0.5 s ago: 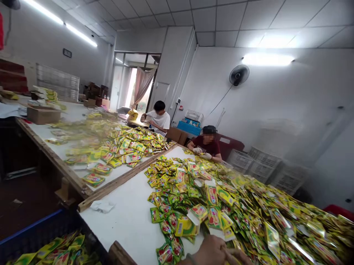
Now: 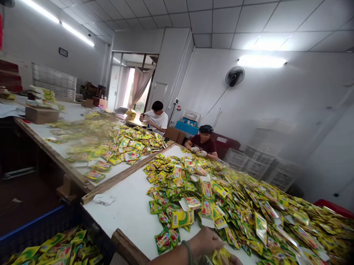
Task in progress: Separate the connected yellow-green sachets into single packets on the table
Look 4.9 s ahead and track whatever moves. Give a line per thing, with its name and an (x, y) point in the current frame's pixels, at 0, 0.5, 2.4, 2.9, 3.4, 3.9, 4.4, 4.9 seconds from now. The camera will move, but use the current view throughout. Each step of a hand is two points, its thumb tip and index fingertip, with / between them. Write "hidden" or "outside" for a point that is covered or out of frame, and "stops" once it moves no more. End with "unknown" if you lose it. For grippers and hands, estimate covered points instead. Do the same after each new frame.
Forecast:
small yellow carton: hidden hidden (209, 218) (217, 235) (215, 238) (216, 237) (213, 242) (216, 231)
left hand: (224, 245)/(219, 253) (219, 235)/(217, 237) (209, 219)/(212, 212) (225, 230)/(216, 225) (227, 243)/(220, 237) (227, 243)/(220, 236) (224, 244)/(219, 238) (220, 228)/(214, 215)

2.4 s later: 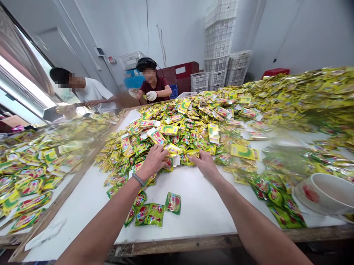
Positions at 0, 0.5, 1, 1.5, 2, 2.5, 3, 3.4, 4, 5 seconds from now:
small yellow carton: (168, 162) (170, 175) (169, 179) (170, 177) (169, 183) (167, 174) (167, 178) (168, 180) (168, 181) hidden
left hand: (168, 163)/(168, 156) (173, 168)/(170, 166) (177, 177)/(176, 172) (177, 177)/(176, 172) (176, 178)/(176, 174) (169, 169)/(164, 161) (170, 170)/(167, 166) (169, 169)/(162, 167) (167, 169)/(165, 166) (110, 221)/(111, 215)
right hand: (189, 155)/(191, 157) (183, 162)/(184, 162) (176, 164)/(182, 167) (177, 166)/(178, 166) (172, 173)/(174, 183) (170, 168)/(168, 167) (170, 169)/(171, 166) (170, 168)/(167, 170) (172, 169)/(166, 171) (181, 172)/(180, 162)

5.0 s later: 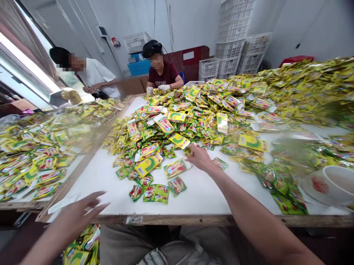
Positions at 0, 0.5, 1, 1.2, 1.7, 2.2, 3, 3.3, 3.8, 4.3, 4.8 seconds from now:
small yellow carton: (176, 169) (175, 171) (171, 170) (171, 172) (167, 164) (166, 166) (172, 172) (171, 171) (170, 171) (174, 171) (173, 166)
yellow sachet: (188, 151) (188, 155) (189, 153) (185, 159) (172, 150) hidden hidden hidden hidden hidden hidden
left hand: (121, 196)/(121, 191) (176, 177)/(170, 170) (176, 164)/(174, 161) (178, 165)/(176, 161) (169, 158)/(166, 150) (170, 159)/(167, 153) (178, 166)/(177, 157) (177, 165)/(175, 156) (176, 165)/(174, 156) (177, 164)/(176, 157) (171, 156)/(168, 151)
right hand: (186, 159)/(186, 149) (188, 159)/(186, 154) (185, 152)/(186, 152) (183, 158)/(183, 158) (180, 158)/(185, 161) (181, 162)/(184, 162) (180, 159)/(182, 157) (179, 156)/(181, 160) (182, 157)/(181, 158) (179, 158)/(181, 162) (175, 157)/(174, 157)

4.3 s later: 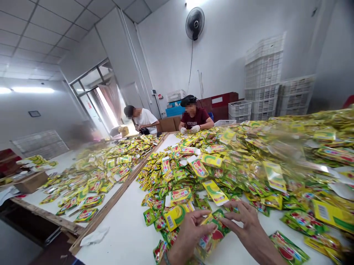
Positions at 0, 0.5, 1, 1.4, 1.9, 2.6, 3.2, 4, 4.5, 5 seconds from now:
small yellow carton: (211, 235) (209, 225) (208, 231) (208, 234) (210, 237) (208, 236) (206, 230) (206, 232) (206, 233) outside
left hand: (218, 227)/(214, 213) (209, 211)/(204, 201) (211, 216)/(205, 205) (212, 219)/(207, 211) (214, 219)/(206, 211) (209, 213)/(211, 209) (207, 214)/(205, 203) (207, 217)/(207, 208) (208, 216)/(205, 205) outside
right hand: (218, 216)/(220, 222) (214, 215)/(211, 212) (213, 217)/(210, 218) (213, 217)/(216, 230) (212, 215)/(207, 218) (215, 215)/(208, 220) (217, 214)/(212, 223) (214, 227)/(207, 217) (211, 223)/(202, 215) (225, 215)/(226, 203)

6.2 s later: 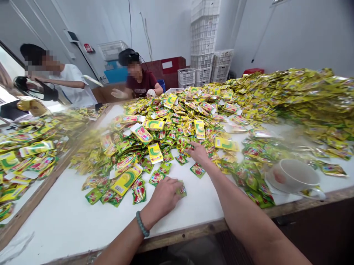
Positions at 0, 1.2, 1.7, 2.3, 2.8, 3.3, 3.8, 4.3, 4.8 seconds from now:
small yellow carton: (155, 153) (155, 153) (155, 153) (160, 149) (157, 170) (162, 172) (160, 171) (153, 162) (156, 163)
green sachet: (180, 190) (167, 201) stops
green sachet: hidden (179, 156) (171, 155) (182, 147) (171, 157) (168, 157) hidden hidden hidden
left hand: (180, 194)/(185, 191) (173, 164)/(171, 163) (164, 161)/(162, 163) (157, 152)/(160, 148) (165, 168)/(164, 161) (166, 165)/(167, 159) (164, 166)/(164, 160) (154, 157)/(148, 150) (157, 160)/(153, 152)
right hand: (185, 150)/(185, 145) (175, 154)/(181, 158) (165, 157)/(171, 160) (177, 146)/(182, 149) (169, 159)/(171, 161) (164, 155)/(170, 152) (163, 160)/(162, 166) (162, 156)/(160, 155) (163, 155)/(162, 155)

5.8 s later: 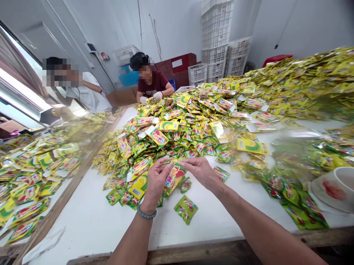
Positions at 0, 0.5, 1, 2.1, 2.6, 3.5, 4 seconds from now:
small yellow carton: (141, 166) (141, 166) (141, 166) (141, 166) (141, 166) (146, 168) (174, 167)
yellow sachet: hidden hidden (175, 167) (178, 168) (178, 168) (178, 166) (185, 160)
right hand: (179, 163)/(174, 163) (180, 160)/(175, 161) (175, 175)/(172, 168) (178, 166)/(185, 167) (180, 166)/(186, 166) (180, 161)/(187, 163) (186, 159)/(190, 161)

